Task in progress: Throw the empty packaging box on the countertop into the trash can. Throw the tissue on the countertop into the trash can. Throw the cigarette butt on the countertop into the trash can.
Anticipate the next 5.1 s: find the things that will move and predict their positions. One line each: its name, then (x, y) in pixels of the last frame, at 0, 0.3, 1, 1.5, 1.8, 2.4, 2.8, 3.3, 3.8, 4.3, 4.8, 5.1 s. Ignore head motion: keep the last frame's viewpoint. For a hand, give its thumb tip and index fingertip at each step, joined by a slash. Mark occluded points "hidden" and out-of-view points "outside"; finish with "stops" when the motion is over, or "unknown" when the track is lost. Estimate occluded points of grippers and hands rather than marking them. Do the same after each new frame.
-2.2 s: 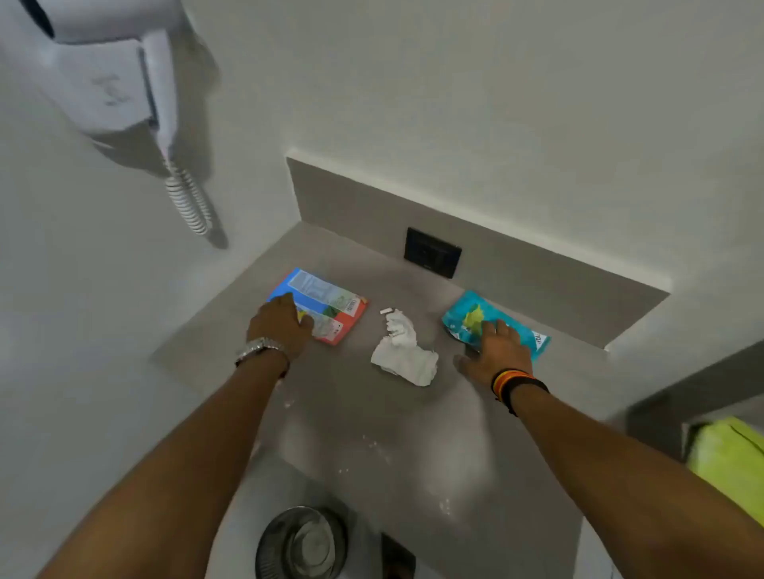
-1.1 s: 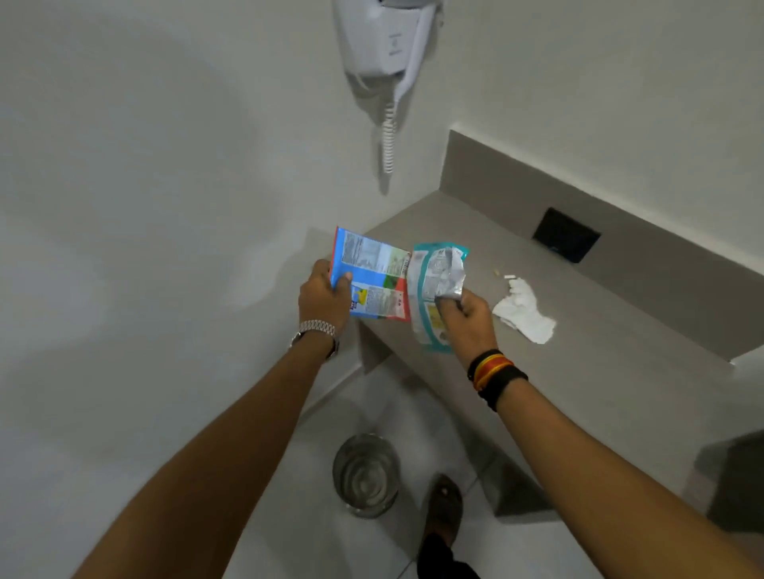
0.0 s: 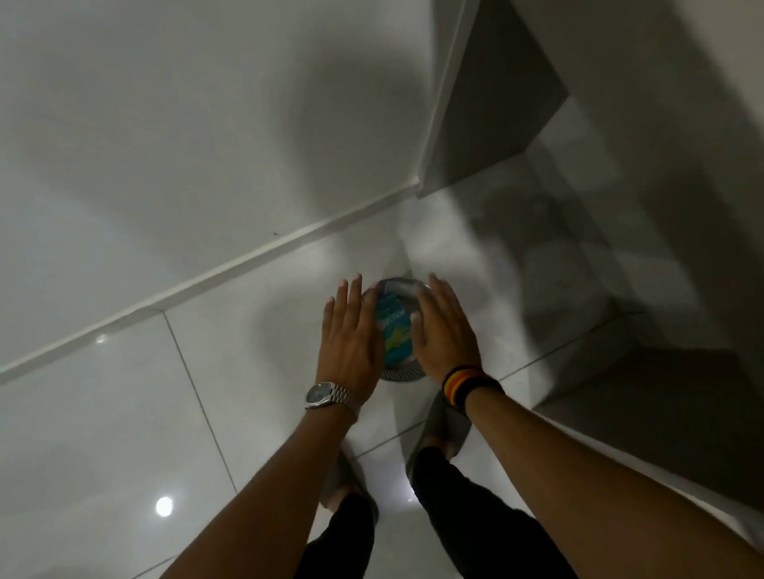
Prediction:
large white tissue: outside outside outside outside outside (473, 216) (428, 344) (405, 345) stops
small white tissue: outside outside outside outside outside (414, 228) (374, 341) hidden hidden hidden hidden hidden
tan cigarette butt: outside outside outside outside outside outside outside outside outside outside outside (751, 26)
left hand: (382, 322)/(372, 286) (382, 171)/(342, 25) unknown
right hand: (414, 313)/(419, 286) (393, 213)/(461, 92) outside outside outside (552, 177)/(554, 173) (429, 341)/(418, 330) (413, 341)/(416, 299) (629, 58)/outside outside outside outside

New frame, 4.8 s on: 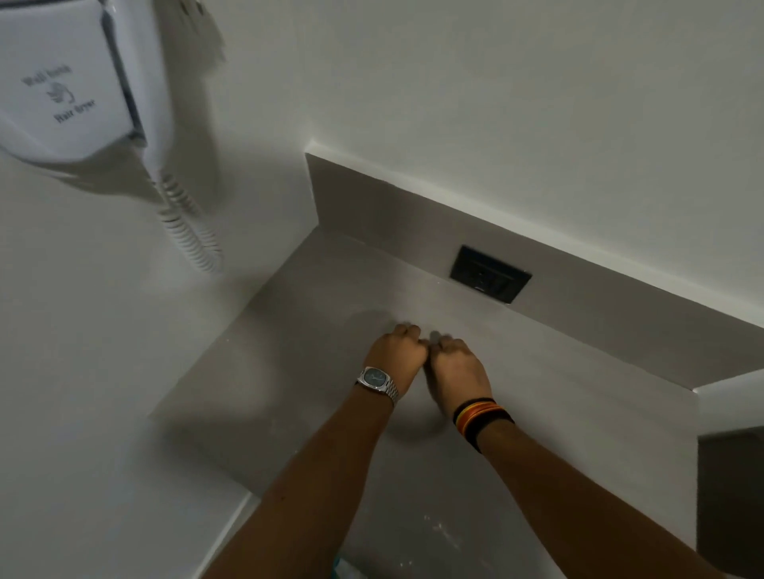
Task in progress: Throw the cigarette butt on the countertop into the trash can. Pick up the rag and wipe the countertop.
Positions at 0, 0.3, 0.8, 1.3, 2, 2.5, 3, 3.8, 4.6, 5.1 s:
tan cigarette butt: (354, 450) (310, 524) outside hidden hidden hidden hidden hidden hidden hidden
white cigarette butt: (379, 439) (341, 502) outside outside hidden hidden hidden hidden hidden hidden
yellow rag: outside outside outside outside outside outside outside (739, 534) (617, 528) (617, 528)
left hand: (396, 375)/(403, 366) (386, 383)/(381, 384) outside outside outside outside outside outside outside outside
right hand: (436, 374)/(432, 357) (410, 379)/(412, 365) outside outside outside outside outside outside/(760, 508) outside outside

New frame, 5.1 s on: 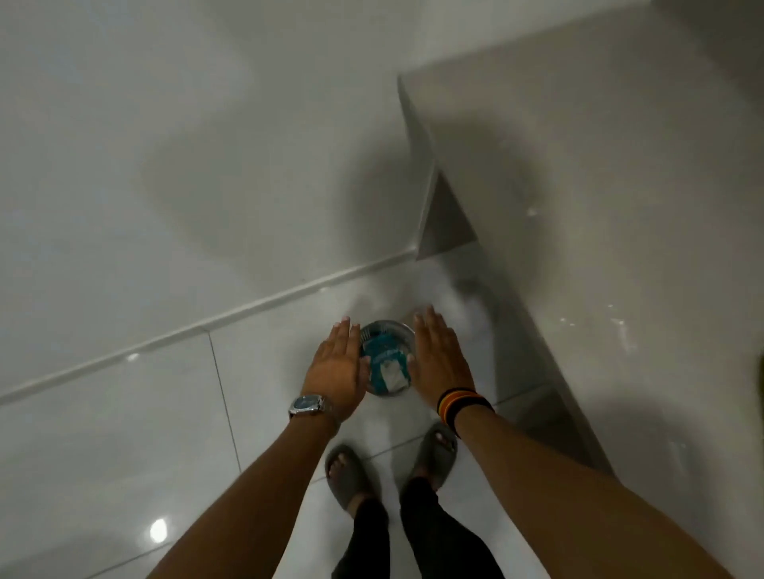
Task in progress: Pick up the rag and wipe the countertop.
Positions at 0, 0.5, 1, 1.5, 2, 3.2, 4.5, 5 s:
yellow rag: outside outside outside outside outside (542, 197) (413, 317) (391, 374)
round metal trash can: (387, 357) (386, 360) (365, 358) (403, 374) (439, 432) (410, 301) (374, 333) (367, 375)
left hand: (366, 353)/(353, 323) (355, 356)/(353, 363) (310, 339)/(318, 364) (336, 364)/(341, 402) (389, 444)/(386, 472) (351, 272)/(356, 302) (337, 334)/(345, 361) (345, 383)/(352, 401)
right hand: (410, 355)/(421, 314) (415, 363)/(422, 354) (420, 346)/(420, 346) (581, 351)/(590, 317) outside (526, 164)/(562, 145) (425, 285)/(423, 266) (392, 367)/(395, 355)

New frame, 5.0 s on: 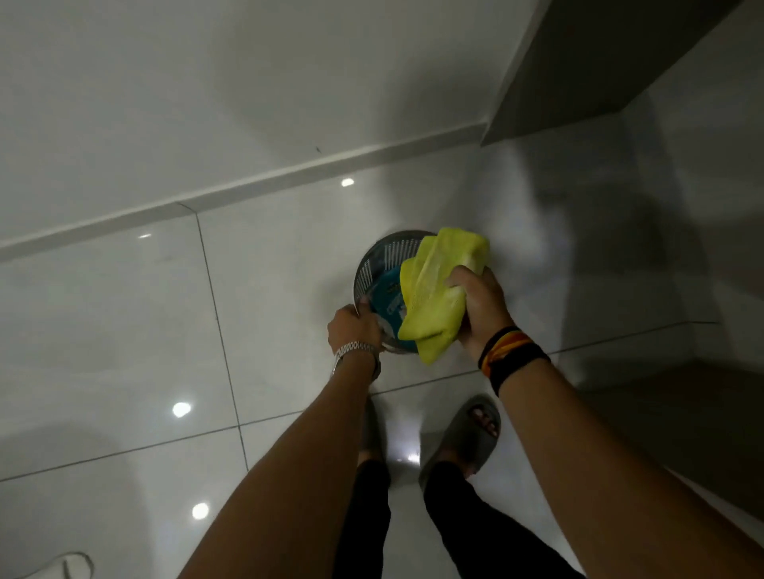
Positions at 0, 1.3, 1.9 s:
round metal trash can: (396, 289) (408, 314) (408, 314)

